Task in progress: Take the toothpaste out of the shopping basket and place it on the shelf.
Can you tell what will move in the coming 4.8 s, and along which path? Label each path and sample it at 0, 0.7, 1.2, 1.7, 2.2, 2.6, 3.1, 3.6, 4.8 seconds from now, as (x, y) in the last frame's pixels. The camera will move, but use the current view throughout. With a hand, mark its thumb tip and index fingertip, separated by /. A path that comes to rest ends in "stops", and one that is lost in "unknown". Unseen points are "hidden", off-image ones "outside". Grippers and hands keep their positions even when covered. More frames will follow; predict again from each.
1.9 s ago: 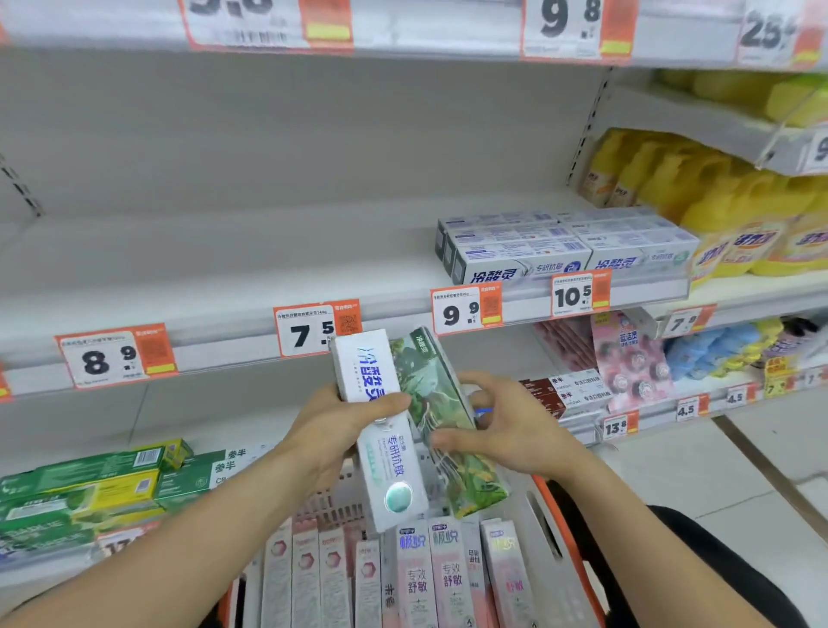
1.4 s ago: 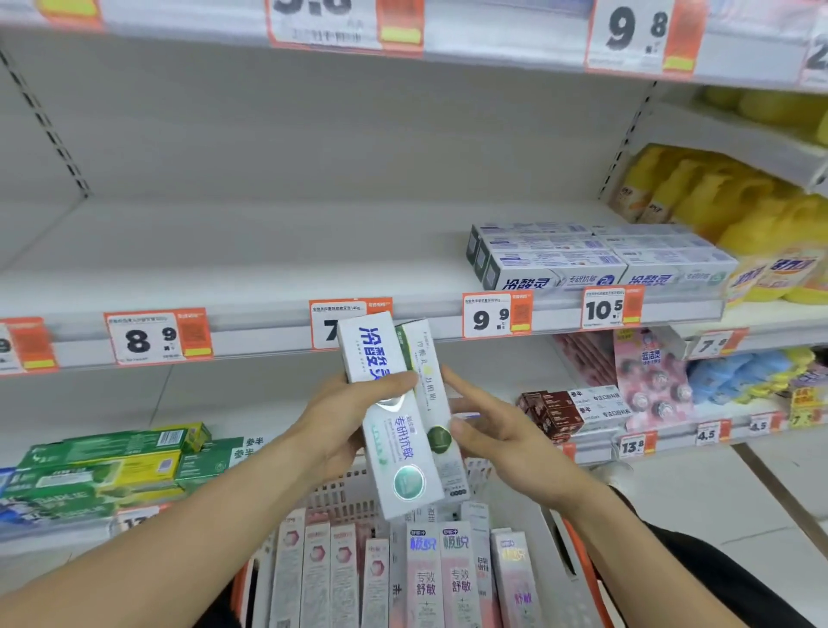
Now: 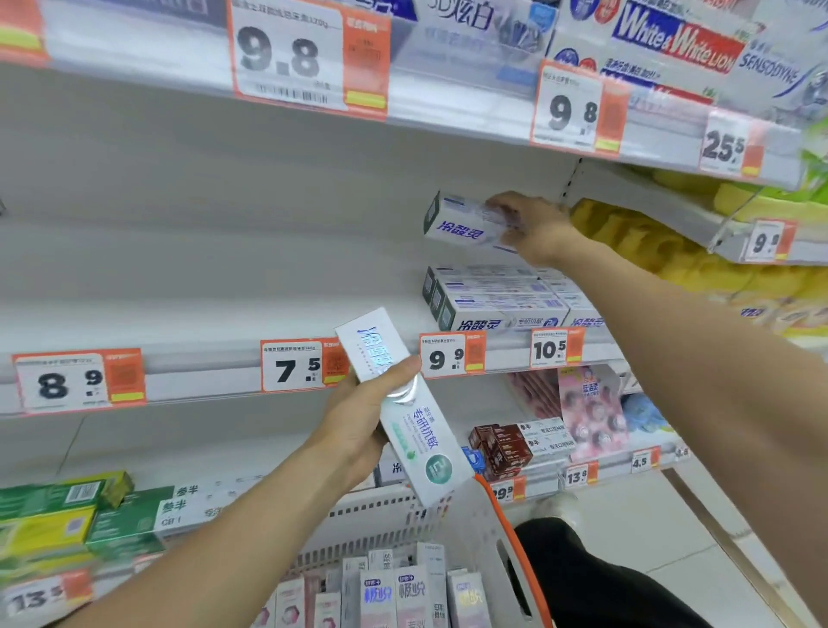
white and green toothpaste box: (476, 223) (470, 258) stops
white toothpaste box with green seal: (405, 405) (431, 362) (577, 243) (572, 251) (565, 259) (569, 267) stops
pink and white toothpaste box: (378, 602) hidden hidden hidden hidden hidden hidden hidden outside
pink and white toothpaste box: (413, 599) hidden hidden hidden hidden hidden hidden hidden outside
left hand: (422, 365)/(413, 355) (443, 328)/(433, 323) (516, 268)/(476, 241) (526, 277)/(490, 256) (525, 277)/(493, 255) (525, 277)/(493, 256) (521, 275)/(492, 273) (475, 474)/(473, 471) outside
right hand: (505, 236)/(488, 208) (468, 259)/(460, 256) (604, 260)/(599, 230) (609, 256)/(584, 238) (556, 271)/(549, 257) (560, 268)/(553, 261) (564, 267)/(555, 270) (510, 414)/(498, 416) outside

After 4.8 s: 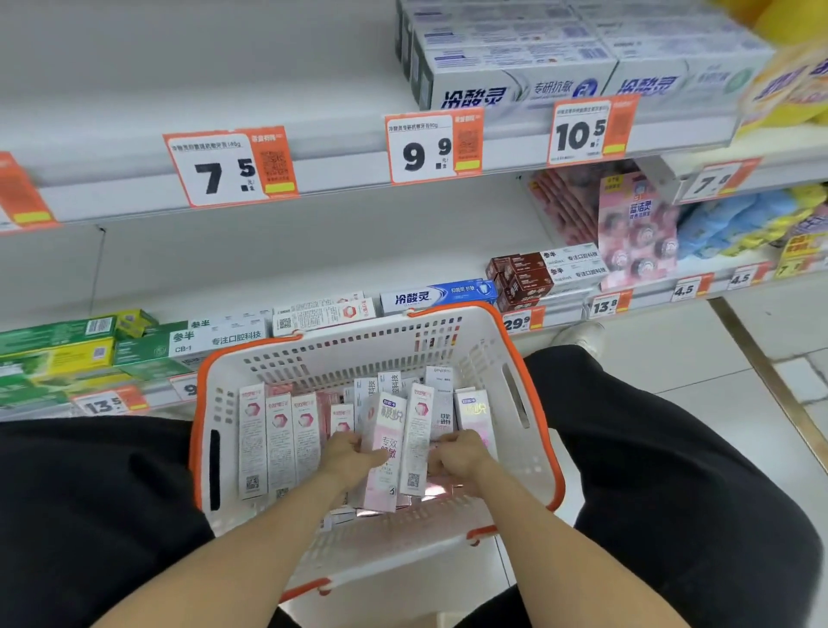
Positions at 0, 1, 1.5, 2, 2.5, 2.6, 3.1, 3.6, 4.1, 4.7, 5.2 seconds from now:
pink and white toothpaste box: (384, 452) (348, 372) (327, 378) (325, 365) (341, 360) (331, 363) (234, 369) (186, 360) (177, 276) outside outside
pink and white toothpaste box: (417, 439) (403, 359) (370, 338) (373, 357) (402, 358) (403, 354) (372, 336) (346, 274) (265, 284) (100, 209) outside
left hand: (389, 458)/(375, 446) (355, 372)/(367, 359) (347, 363)/(353, 351) (340, 359)/(353, 346) (358, 359)/(358, 349) (351, 365)/(340, 350) (236, 386)/(237, 356) (183, 372)/(196, 352) (165, 276)/(205, 261) outside/(14, 145) outside
right hand: (430, 464)/(428, 458) (400, 390)/(407, 366) (378, 375)/(384, 330) (365, 387)/(384, 341) (388, 379)/(396, 348) (390, 380)/(399, 347) (376, 373)/(382, 317) (326, 320)/(343, 270) (214, 306)/(254, 268) (42, 241)/(77, 189) outside

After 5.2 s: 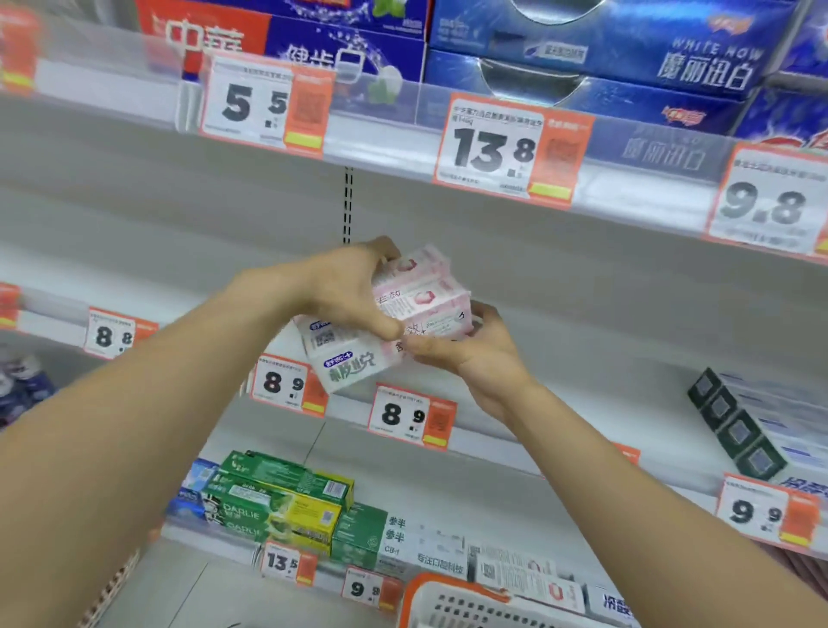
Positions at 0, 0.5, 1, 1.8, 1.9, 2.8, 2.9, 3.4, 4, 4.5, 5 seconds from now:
pink and white toothpaste box: (388, 282) (383, 318) (384, 322) (364, 322) (349, 321) (313, 306) stops
pink and white toothpaste box: (392, 334) (369, 351) (374, 353) (359, 350) (340, 349) (302, 334) stops
left hand: (399, 337)/(401, 271) (378, 360)/(402, 319) (339, 349)/(301, 345) (322, 356)/(321, 305) (301, 356)/(303, 307) outside outside outside outside outside outside
right hand: (404, 348)/(435, 307) (401, 374)/(412, 329) (408, 342)/(421, 320) (385, 387)/(394, 324) (375, 381)/(385, 329) outside outside outside outside outside outside

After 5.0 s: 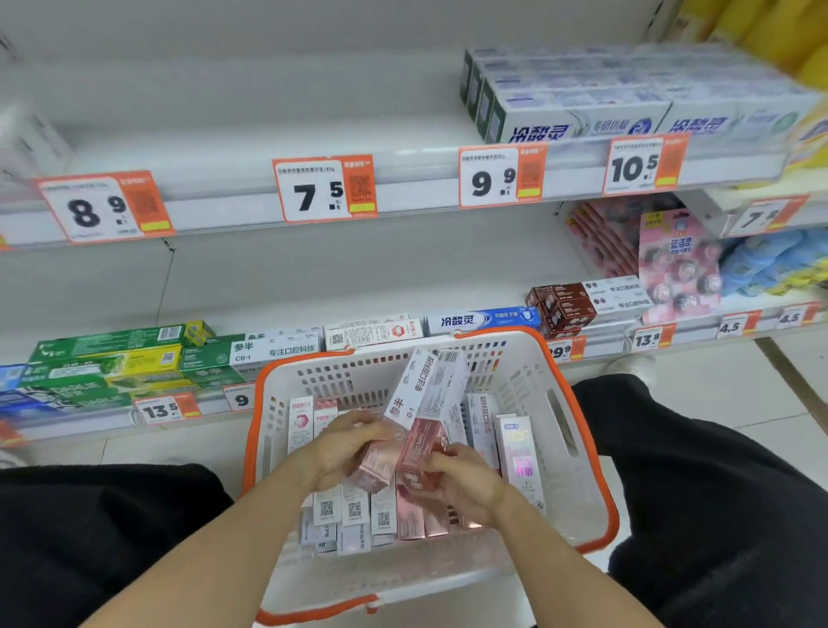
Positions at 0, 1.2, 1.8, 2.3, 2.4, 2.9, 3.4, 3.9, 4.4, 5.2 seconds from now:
rose-gold and white CB-1 toothpaste box: (395, 420) (329, 320) (276, 322) (215, 327) (213, 327) (214, 312) (231, 295) (212, 291) (216, 300) (0, 1)
rose-gold and white SP-1 toothpaste box: (432, 422) (391, 358) (441, 295) (357, 86) (354, 100) (370, 123) (377, 104) (376, 111) (398, 129) (327, 130)
left hand: (397, 439)/(392, 428) (284, 374)/(324, 330) (236, 332)/(283, 312) (186, 339)/(216, 317) (181, 343)/(213, 320) (191, 319)/(211, 279) (215, 306)/(222, 267) (191, 299)/(213, 263) (185, 303)/(219, 274) outside
right hand: (408, 472)/(412, 458) (449, 315)/(446, 285) (516, 268)/(522, 246) (415, 71)/(442, 7) (415, 110)/(421, 47) (372, 128)/(352, 94) (382, 141)/(373, 97) (371, 135)/(372, 96) (406, 148)/(378, 97) (105, 60)/outside

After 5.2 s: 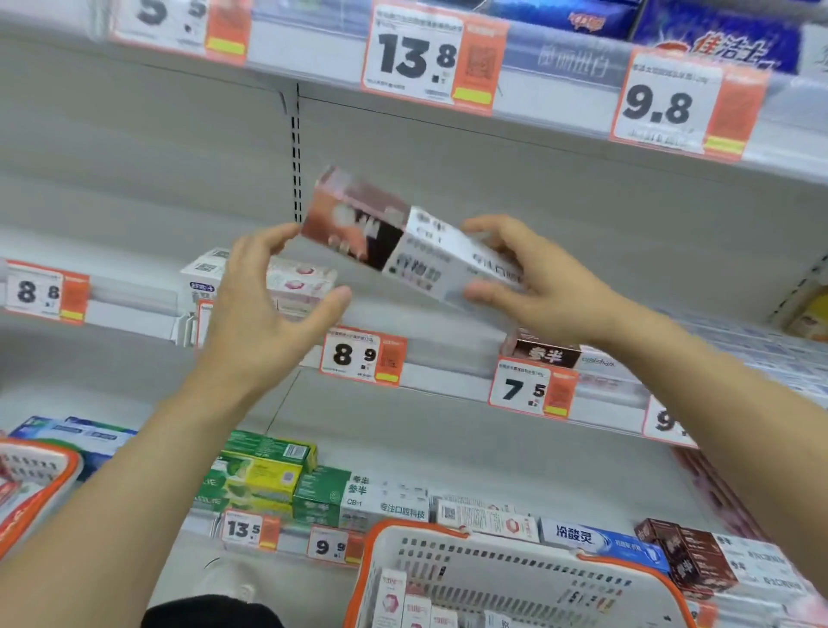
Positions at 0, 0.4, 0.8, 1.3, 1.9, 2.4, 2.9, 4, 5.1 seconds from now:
rose-gold and white CB-1 toothpaste box: (414, 246) (422, 297) (421, 314) (421, 326) (430, 329) (413, 319) stops
left hand: (349, 292)/(301, 231) (348, 306)/(326, 269) (361, 321)/(335, 262) (358, 314)/(357, 275) (354, 316)/(350, 277) (517, 568)/(510, 551) outside outside outside/(494, 610)
right hand: (466, 291)/(463, 235) (456, 319)/(452, 276) (462, 322)/(448, 290) (469, 337)/(456, 307) (508, 355)/(509, 313) (536, 618)/outside outside outside outside

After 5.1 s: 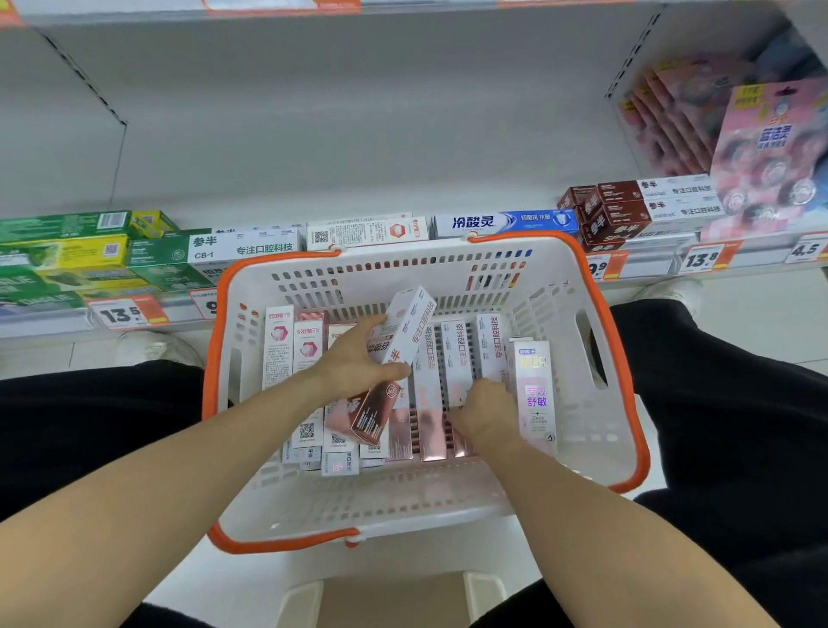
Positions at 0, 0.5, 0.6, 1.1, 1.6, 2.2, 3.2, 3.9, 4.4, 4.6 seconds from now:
rose-gold and white CB-1 toothpaste box: (389, 366) (382, 355) (392, 348) (393, 313) (408, 282) (343, 220) (284, 208) (113, 80) outside outside
rose-gold and white CB-1 toothpaste box: (458, 382) (453, 361) (450, 347) (466, 308) (468, 321) (382, 301) (515, 231) outside outside outside
left hand: (413, 369)/(389, 314) (401, 358)/(400, 337) (417, 355)/(418, 335) (435, 348)/(436, 289) (408, 344)/(440, 264) (304, 287)/(379, 213) (332, 237)/(363, 205) (149, 203)/(194, 35) outside outside
right hand: (453, 412)/(467, 410) (444, 391)/(459, 388) (446, 386)/(451, 382) (432, 368)/(466, 340) (515, 295)/(529, 308) (530, 239)/(493, 211) (639, 163)/(581, 211) unknown

